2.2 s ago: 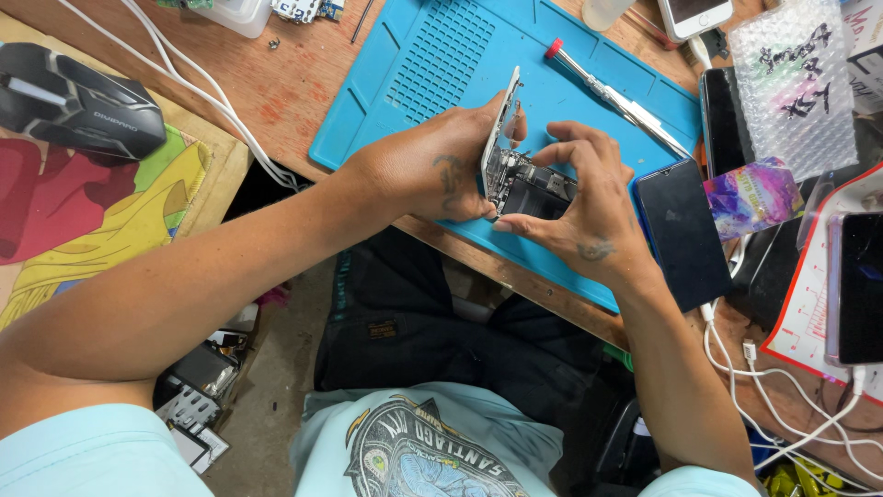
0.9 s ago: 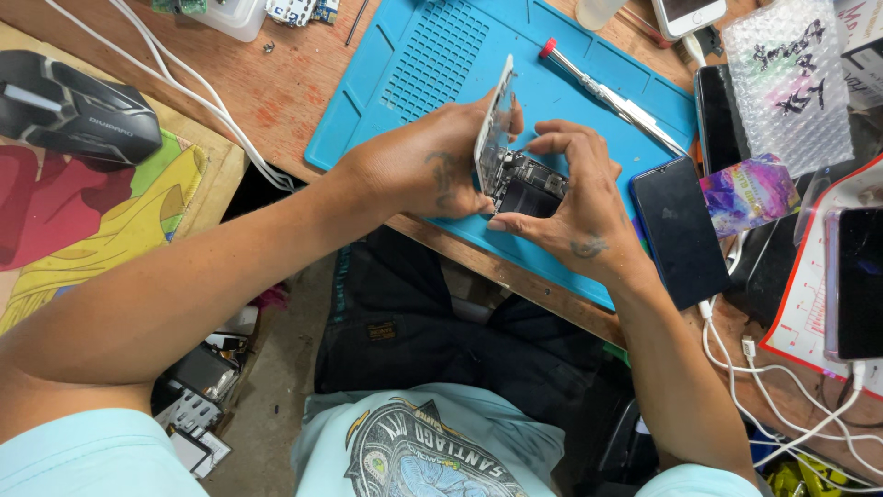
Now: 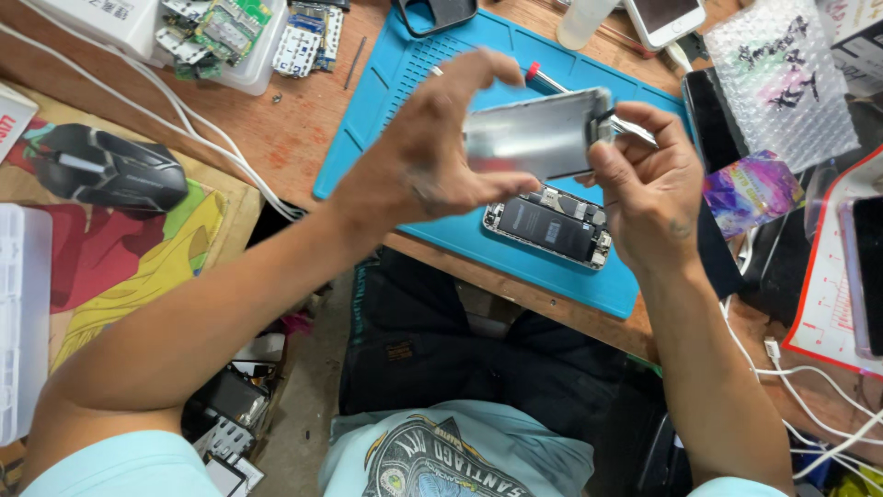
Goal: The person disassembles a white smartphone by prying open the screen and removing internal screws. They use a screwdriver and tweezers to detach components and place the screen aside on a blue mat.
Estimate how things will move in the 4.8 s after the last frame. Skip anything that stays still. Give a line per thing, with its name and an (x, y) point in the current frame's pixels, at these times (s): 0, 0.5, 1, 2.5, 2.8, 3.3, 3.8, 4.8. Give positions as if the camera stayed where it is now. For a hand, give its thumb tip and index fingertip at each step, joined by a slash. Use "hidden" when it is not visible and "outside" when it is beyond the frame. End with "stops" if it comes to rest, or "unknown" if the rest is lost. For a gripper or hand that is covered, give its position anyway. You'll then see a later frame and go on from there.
white phone screen assembly: (531, 137) (514, 133) (422, 95) (400, 112) stops
opened phone body with battery: (546, 226) (546, 226) (546, 226) (546, 226) (546, 226) (546, 226) (547, 213) (540, 195)
red-capped precision screwdriver: (559, 87) (559, 87) (559, 87) (559, 87) (559, 87) (559, 87) (583, 105) (614, 105)
left hand: (527, 194)/(516, 83) (523, 177)/(503, 121) (444, 122)/(398, 67) (526, 119)/(516, 123) (533, 104)/(519, 115) (544, 264)/(541, 208) (518, 243)/(530, 141) (513, 274)/(533, 243)
right hand: (603, 150)/(619, 113) (572, 164)/(599, 125) (565, 166)/(602, 127) (645, 133)/(663, 122) (636, 137)/(648, 129) (600, 134)/(609, 109) (585, 125)/(595, 113) (608, 135)/(593, 126)

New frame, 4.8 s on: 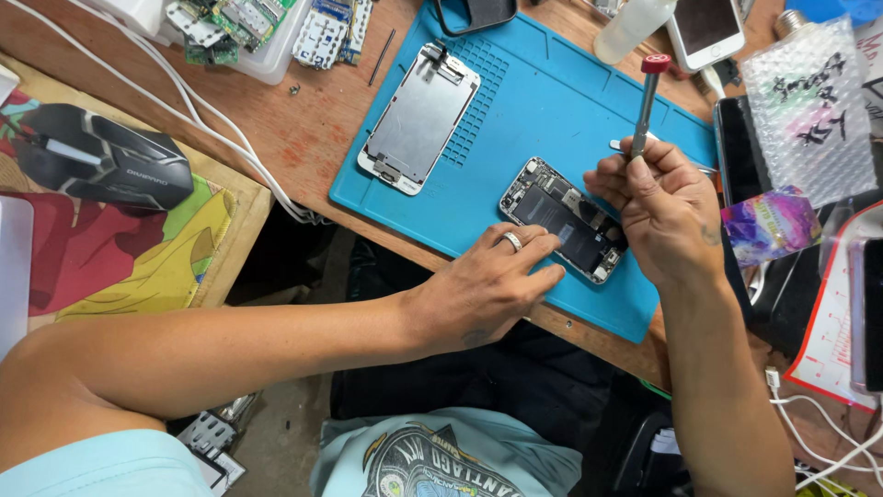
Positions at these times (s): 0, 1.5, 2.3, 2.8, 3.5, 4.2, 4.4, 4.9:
opened phone body with battery: (564, 221) (532, 240) stops
red-capped precision screwdriver: (643, 121) (690, 148) (646, 151) (639, 151) (578, 160) (625, 147) (613, 154) (612, 153)
left hand: (526, 299)/(551, 269) (530, 329)/(563, 275) (521, 330)/(563, 284) (519, 326)/(560, 276) (516, 323)/(558, 271) (524, 328)/(557, 267) (525, 328)/(557, 256) (525, 318)/(552, 248)
right hand: (640, 158)/(624, 146) (677, 171)/(661, 195) (605, 163)/(725, 114) (599, 158)/(715, 116) (542, 176)/(613, 121) (590, 153)/(686, 109) (581, 161)/(666, 110) (582, 159)/(656, 109)

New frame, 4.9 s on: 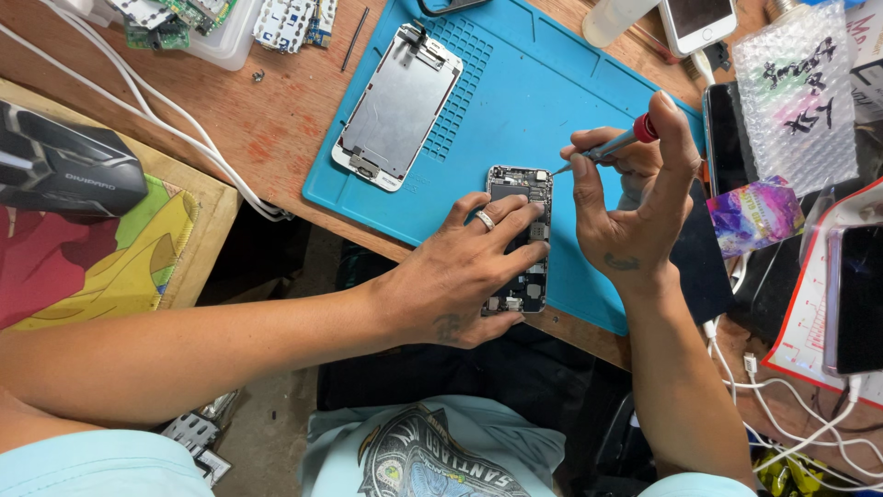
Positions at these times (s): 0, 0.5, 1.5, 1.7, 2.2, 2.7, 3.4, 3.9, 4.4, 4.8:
red-capped precision screwdriver: (606, 148) (603, 148) (597, 156) (599, 155) (591, 160) (612, 164) stops
left hand: (510, 318)/(539, 246) (510, 317)/(539, 247) (511, 315)/(539, 244) (512, 315)/(540, 243) (510, 315)/(542, 245) (497, 325)/(540, 254) (511, 239)/(525, 201) stops
right hand: (573, 153)/(655, 102) (569, 157)/(651, 108) (575, 151)/(628, 112) (577, 149)/(626, 111) (571, 170)/(605, 127) (590, 173)/(647, 120) (609, 175)/(649, 123) (592, 181)/(651, 129) (588, 172)/(645, 123) (587, 170)/(651, 120)

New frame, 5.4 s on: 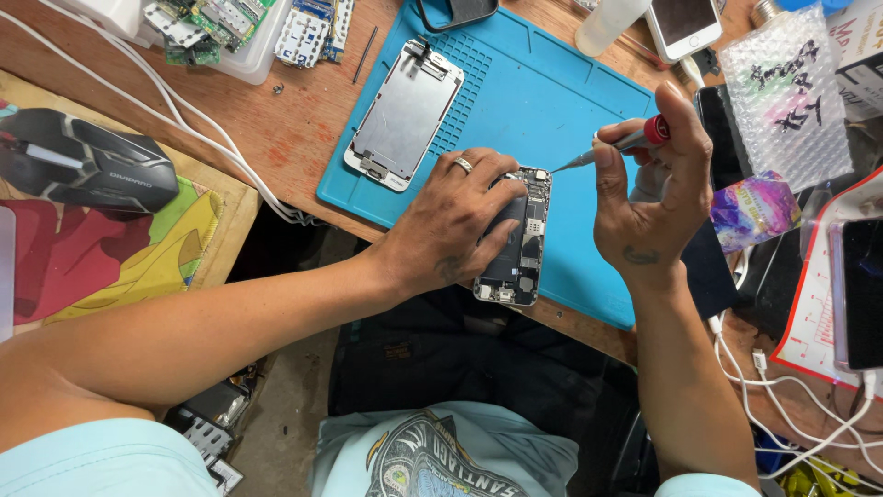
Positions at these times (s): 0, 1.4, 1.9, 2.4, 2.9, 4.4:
opened phone body with battery: (513, 235) (517, 243) (542, 250) (542, 250) (542, 250) (533, 243)
red-capped precision screwdriver: (611, 149) (611, 157) (691, 120) (709, 107) (697, 130) (609, 156)
left hand: (512, 226)/(520, 191) (521, 199)/(510, 197) (554, 112)/(552, 109) (553, 48)/(562, 43) (561, 99)/(577, 86) (531, 224)/(538, 189)
right hand: (595, 145)/(658, 100) (604, 152)/(675, 110) (685, 115)/(776, 85) (703, 97)/(791, 65) (678, 122)/(772, 90) (588, 156)/(651, 110)

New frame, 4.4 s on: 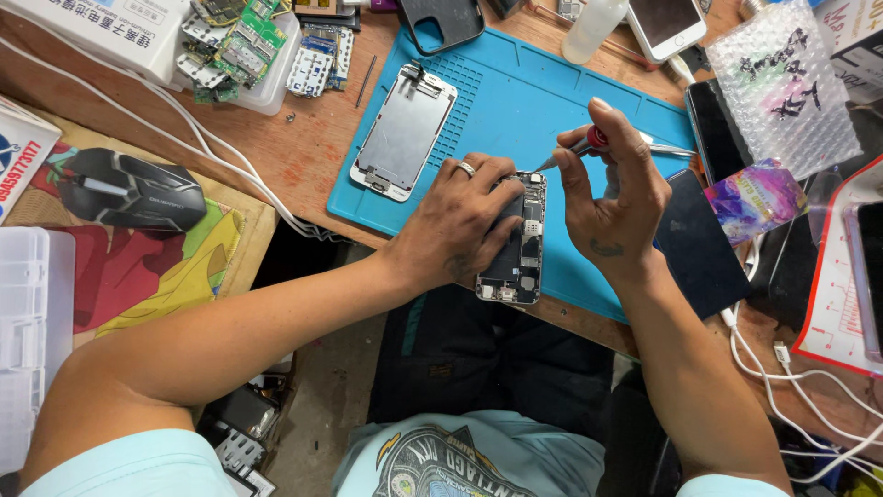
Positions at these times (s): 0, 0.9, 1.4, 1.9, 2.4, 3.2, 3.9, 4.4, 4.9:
red-capped precision screwdriver: (570, 152) (567, 153) (562, 146) (565, 144) (569, 151) (578, 146) (610, 129) (623, 125) (624, 126)
left hand: (515, 223)/(517, 191) (516, 223)/(516, 191) (512, 223)/(515, 191) (512, 223)/(516, 192) (515, 222)/(517, 191) (513, 215)/(520, 177) (534, 195)/(533, 175) (540, 183)/(537, 181) (544, 173)/(535, 174)
right hand: (554, 154)/(595, 106) (551, 154)/(591, 108) (538, 151)/(573, 98) (559, 149)/(586, 100) (547, 153)/(584, 100) (560, 150)/(608, 104) (597, 126)/(660, 86) (606, 122)/(672, 80) (607, 122)/(674, 79)

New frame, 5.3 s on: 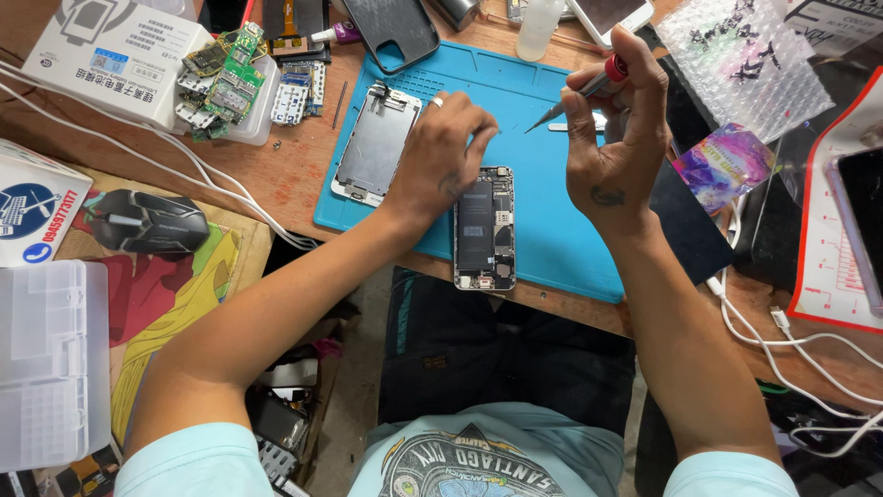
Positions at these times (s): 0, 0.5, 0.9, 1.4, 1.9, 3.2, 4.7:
red-capped precision screwdriver: (575, 97) (586, 90) (585, 94) (551, 121) (527, 141) (512, 173) (519, 176)
small silver metal bracket: (497, 130) (493, 95) (491, 71) stops
left hand: (494, 130)/(489, 134) (482, 50)/(479, 56) (462, 58)/(484, 50) (488, 200)/(483, 161) (491, 200)/(480, 175) stops
right hand: (564, 96)/(617, 46) (572, 88)/(630, 40) (572, 90)/(631, 42) (537, 116)/(583, 64) (515, 135)/(537, 86) (501, 181)/(500, 162) (515, 180)/(497, 158)

